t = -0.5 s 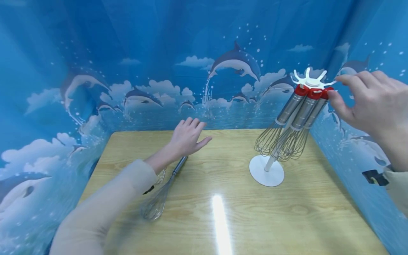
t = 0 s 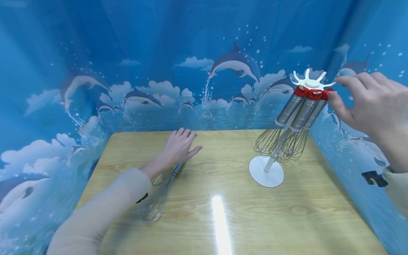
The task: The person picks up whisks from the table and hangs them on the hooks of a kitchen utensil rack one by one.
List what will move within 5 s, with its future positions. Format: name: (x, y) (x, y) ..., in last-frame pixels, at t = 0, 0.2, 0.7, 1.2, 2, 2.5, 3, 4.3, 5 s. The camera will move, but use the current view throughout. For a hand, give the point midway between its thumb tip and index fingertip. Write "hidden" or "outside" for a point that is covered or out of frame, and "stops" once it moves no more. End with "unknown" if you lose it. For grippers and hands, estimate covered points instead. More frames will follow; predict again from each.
left hand: (198, 141) (195, 144) (188, 150) (182, 155) (181, 162) (182, 166) (182, 167) (185, 167) (187, 165)

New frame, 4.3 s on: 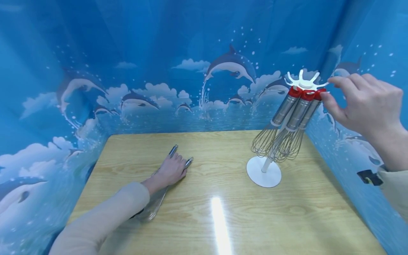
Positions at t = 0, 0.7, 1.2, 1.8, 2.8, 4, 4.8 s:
large steel whisk: (166, 188) (168, 186) (171, 180) (176, 175) (184, 166) (201, 163) (217, 152)
left hand: (183, 168) (184, 167) (186, 163) (190, 158) (195, 151) (213, 143) (230, 132)

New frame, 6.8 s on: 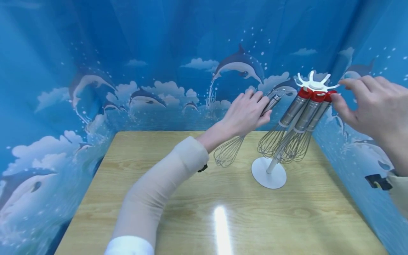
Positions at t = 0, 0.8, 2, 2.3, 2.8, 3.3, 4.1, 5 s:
large steel whisk: (247, 129) (256, 119) (262, 122) (263, 124) (264, 124) (265, 126) (267, 129) (269, 130)
white utensil rack with red-capped whisks: (291, 130) (291, 130) (291, 130) (291, 130) (288, 128) (285, 129) stops
left hand: (267, 108) (277, 99) (282, 102) (282, 105) (280, 106) (279, 109) (278, 114) (279, 114)
right hand: (339, 87) (340, 87) (340, 87) (340, 87) (335, 83) (331, 82) (324, 81) (329, 86)

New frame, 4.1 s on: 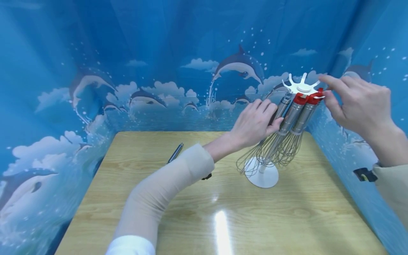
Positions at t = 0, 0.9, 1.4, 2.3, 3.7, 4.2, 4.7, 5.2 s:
large steel whisk: (266, 131) (269, 132) (268, 132) (271, 140) (274, 148) stops
left hand: (278, 116) (279, 116) (278, 116) (281, 120) (267, 123) (249, 123) (229, 125) (208, 129)
right hand: (324, 84) (329, 90) (328, 92) stops

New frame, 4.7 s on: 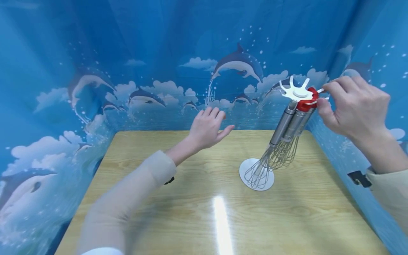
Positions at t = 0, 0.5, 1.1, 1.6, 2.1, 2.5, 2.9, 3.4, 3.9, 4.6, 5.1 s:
left hand: (228, 124) (207, 128) (189, 134) (185, 140) (180, 147) (177, 150) (175, 154) (178, 155) (181, 155) (185, 156) (185, 156)

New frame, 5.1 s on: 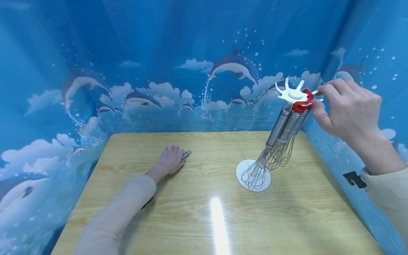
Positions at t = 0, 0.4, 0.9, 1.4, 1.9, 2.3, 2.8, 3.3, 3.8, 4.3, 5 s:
small steel whisk: (170, 165) (169, 165) (169, 165) (171, 164) (174, 161) (179, 160) (186, 159) (194, 157) (203, 155) (214, 151) (224, 146)
left hand: (182, 158) (183, 158) (183, 157) (186, 155) (187, 153) (192, 152) (198, 151) (205, 147) (215, 145) (225, 140) (235, 134)

